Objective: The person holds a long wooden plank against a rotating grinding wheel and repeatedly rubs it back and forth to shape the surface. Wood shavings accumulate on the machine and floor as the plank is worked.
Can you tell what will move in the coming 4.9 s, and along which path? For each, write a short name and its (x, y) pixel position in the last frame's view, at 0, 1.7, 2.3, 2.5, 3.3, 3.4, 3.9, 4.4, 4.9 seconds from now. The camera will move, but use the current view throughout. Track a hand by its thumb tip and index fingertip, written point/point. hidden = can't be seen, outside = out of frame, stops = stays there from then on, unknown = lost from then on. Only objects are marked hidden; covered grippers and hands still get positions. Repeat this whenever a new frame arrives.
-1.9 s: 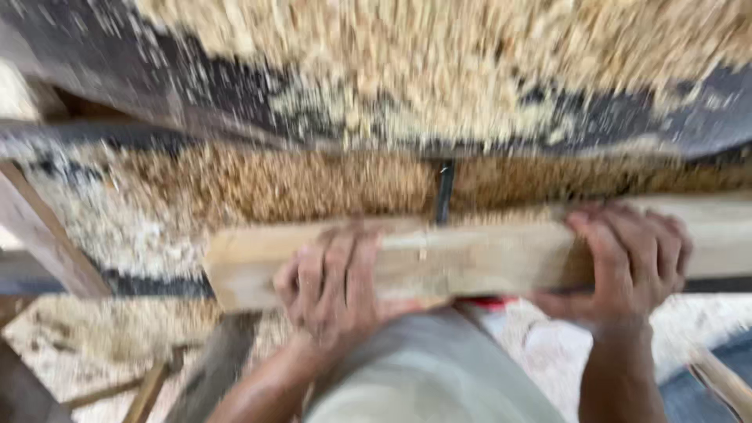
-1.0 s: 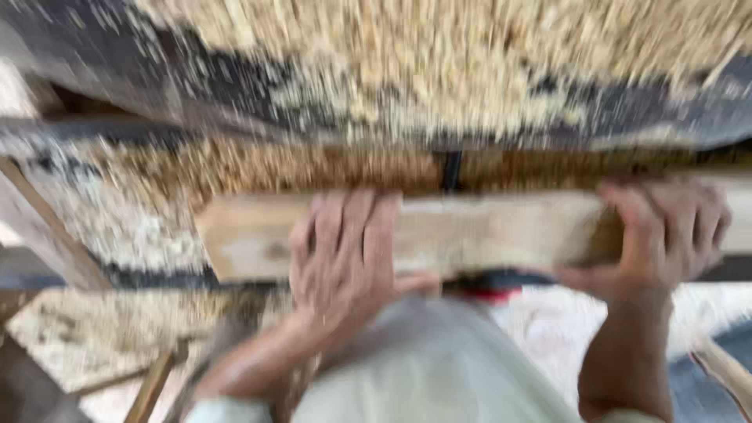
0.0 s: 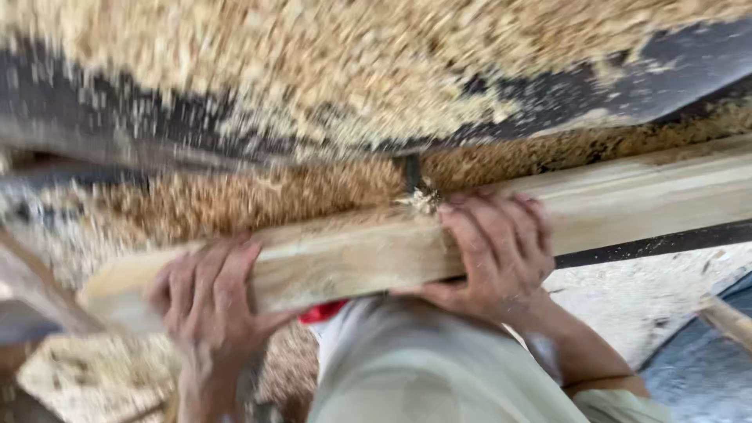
long pale wooden plank: (405, 249) (402, 248) (451, 254) (440, 248) (447, 235) (424, 244) (399, 236) stops
left hand: (314, 299)/(248, 244) (362, 298)/(293, 235) (364, 304)/(309, 238) (356, 282)/(307, 221) (349, 277)/(304, 217) (339, 286)/(291, 219) (285, 272)/(242, 225) (301, 281)/(236, 213) (343, 295)/(281, 222)

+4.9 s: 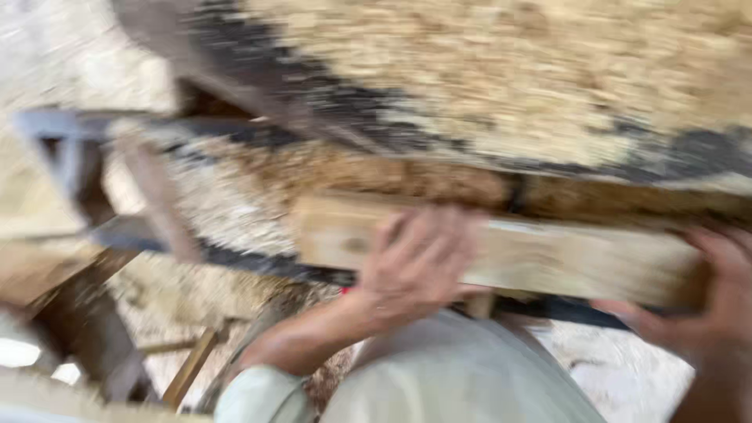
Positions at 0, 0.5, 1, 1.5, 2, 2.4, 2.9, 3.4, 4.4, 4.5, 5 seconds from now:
long pale wooden plank: (558, 261) (508, 255) (532, 286) (571, 272) (609, 293) (599, 301) (586, 267) (569, 249) (571, 245) (572, 246) (589, 248)
left hand: (499, 288)/(481, 213) (413, 256)/(404, 207) (419, 308)/(395, 234) (389, 289)/(370, 229) (430, 296)/(407, 234) (413, 280)/(398, 229) (393, 223)/(385, 211) (384, 206)/(382, 198) (382, 200)/(386, 193) (383, 196)/(386, 193) (396, 198)/(387, 183)
right hand: (577, 291)/(666, 236) (522, 288)/(600, 250) (502, 311)/(598, 271) (548, 326)/(618, 266) (587, 293)/(692, 293) (602, 308)/(713, 285) (632, 285)/(690, 269) (626, 296)/(695, 272) (625, 280)/(697, 267) (623, 280)/(696, 265) (647, 286)/(722, 248)

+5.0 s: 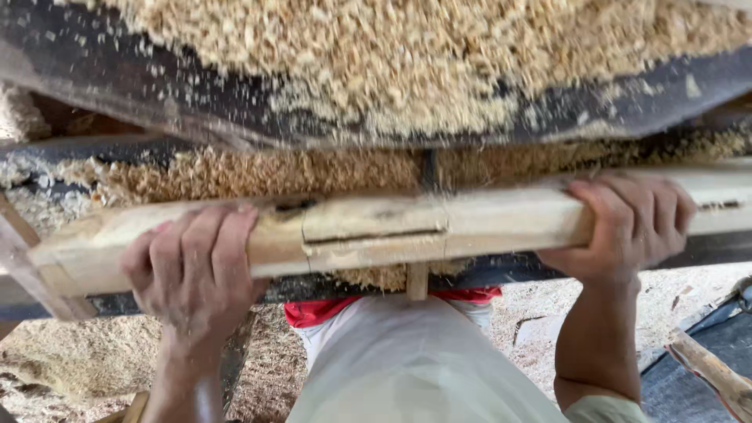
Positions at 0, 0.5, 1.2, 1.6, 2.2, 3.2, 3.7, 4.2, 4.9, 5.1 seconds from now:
long pale wooden plank: (464, 223) (483, 325) (451, 248) (454, 243) (447, 263) (450, 259) (444, 250) (443, 235) (456, 269) (448, 260)
left hand: (262, 223)/(243, 212) (313, 296)/(283, 279) (283, 269)/(263, 268) (293, 274)/(261, 265) (302, 281)/(259, 270) (299, 271)/(261, 258) (315, 277)/(264, 259) (311, 264)/(268, 246) (315, 288)/(283, 279) (303, 280)/(279, 270)
right hand: (528, 243)/(581, 189) (494, 285)/(540, 263) (488, 282)/(531, 240) (491, 275)/(535, 238) (485, 283)/(527, 238) (481, 274)/(533, 228) (492, 281)/(539, 239) (494, 269)/(536, 226) (494, 296)/(539, 254) (501, 287)/(544, 249)

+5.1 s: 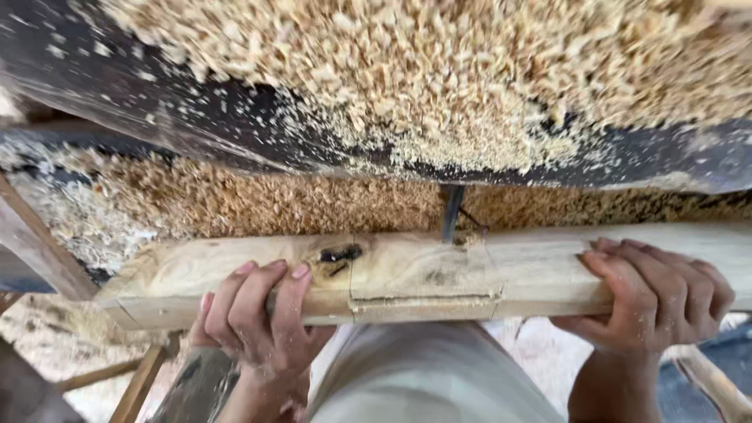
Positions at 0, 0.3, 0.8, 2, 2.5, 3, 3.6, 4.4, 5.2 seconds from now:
long pale wooden plank: (493, 273) (498, 265) (509, 268) (504, 267) (511, 267) (500, 263) (505, 259) (503, 268) (505, 272)
left hand: (327, 286)/(301, 274) (331, 283)/(299, 266) (333, 272)/(308, 259) (339, 277)/(307, 261) (341, 281)/(306, 261) (333, 283)/(312, 273) (341, 275)/(318, 256) (332, 280)/(324, 267) (344, 281)/(319, 265)
right hand: (547, 302)/(602, 264) (547, 299)/(600, 259) (547, 302)/(609, 254) (548, 301)/(605, 258) (566, 307)/(628, 255) (549, 309)/(608, 254) (553, 296)/(615, 249) (550, 313)/(613, 266) (552, 300)/(623, 252)

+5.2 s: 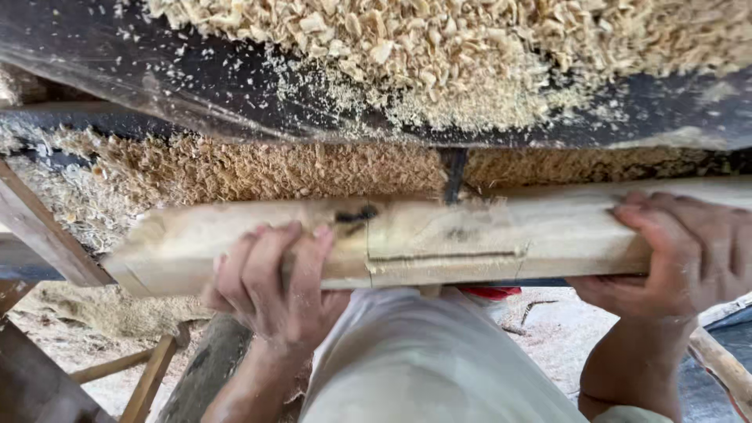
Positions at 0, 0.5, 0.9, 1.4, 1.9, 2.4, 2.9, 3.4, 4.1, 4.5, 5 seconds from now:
long pale wooden plank: (511, 237) (510, 242) (522, 252) (522, 226) (517, 281) (524, 244) (535, 219) (526, 231) (542, 236) (545, 234) (535, 242)
left hand: (349, 251)/(324, 234) (343, 257)/(337, 248) (348, 249)/(338, 240) (338, 260)/(335, 239) (356, 276)/(359, 262) (352, 250)/(350, 240) (353, 261)/(347, 241) (345, 260)/(352, 241) (363, 248)/(351, 249) (351, 255)/(354, 240) (356, 239)/(351, 223)
right hand: (557, 267)/(629, 215) (557, 273)/(629, 230) (597, 299)/(637, 232) (543, 271)/(591, 238) (502, 276)/(556, 240) (520, 276)/(573, 238) (513, 268)/(576, 209) (517, 266)/(568, 223) (516, 277)/(579, 217) (524, 280)/(578, 230) (527, 274)/(587, 212)

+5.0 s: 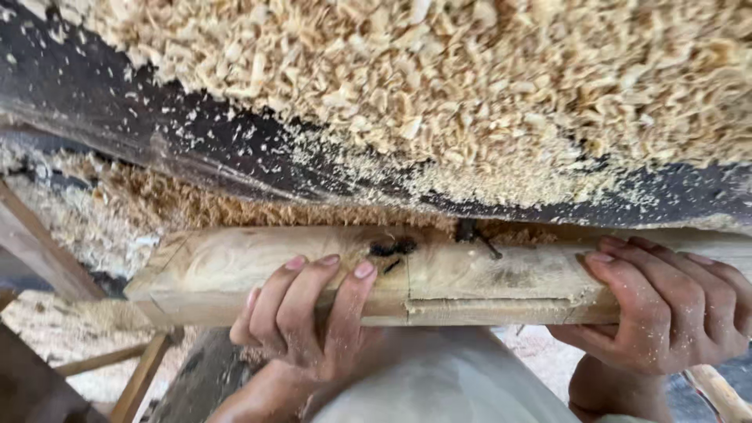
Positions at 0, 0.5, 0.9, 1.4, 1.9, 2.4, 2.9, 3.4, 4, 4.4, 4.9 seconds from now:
long pale wooden plank: (552, 280) (558, 296) (556, 295) (571, 284) (555, 293) (563, 295) (567, 289) (567, 307) (574, 312) (569, 297) (569, 293)
left hand: (364, 262)/(360, 246) (363, 308)/(364, 295) (368, 300)/(381, 283) (362, 286)/(372, 271) (370, 310)/(376, 290) (372, 291)/(383, 286) (390, 277)/(381, 277) (373, 290)/(378, 285) (375, 293)/(380, 282) (381, 323)/(388, 301) (371, 312)/(394, 290)
right hand: (537, 307)/(604, 249) (542, 331)/(604, 286) (551, 331)/(614, 283) (555, 314)/(621, 271) (537, 334)/(602, 276) (551, 327)/(616, 284) (548, 329)/(625, 282) (548, 321)/(610, 272) (562, 335)/(631, 287) (544, 342)/(612, 291) (570, 334)/(634, 286)

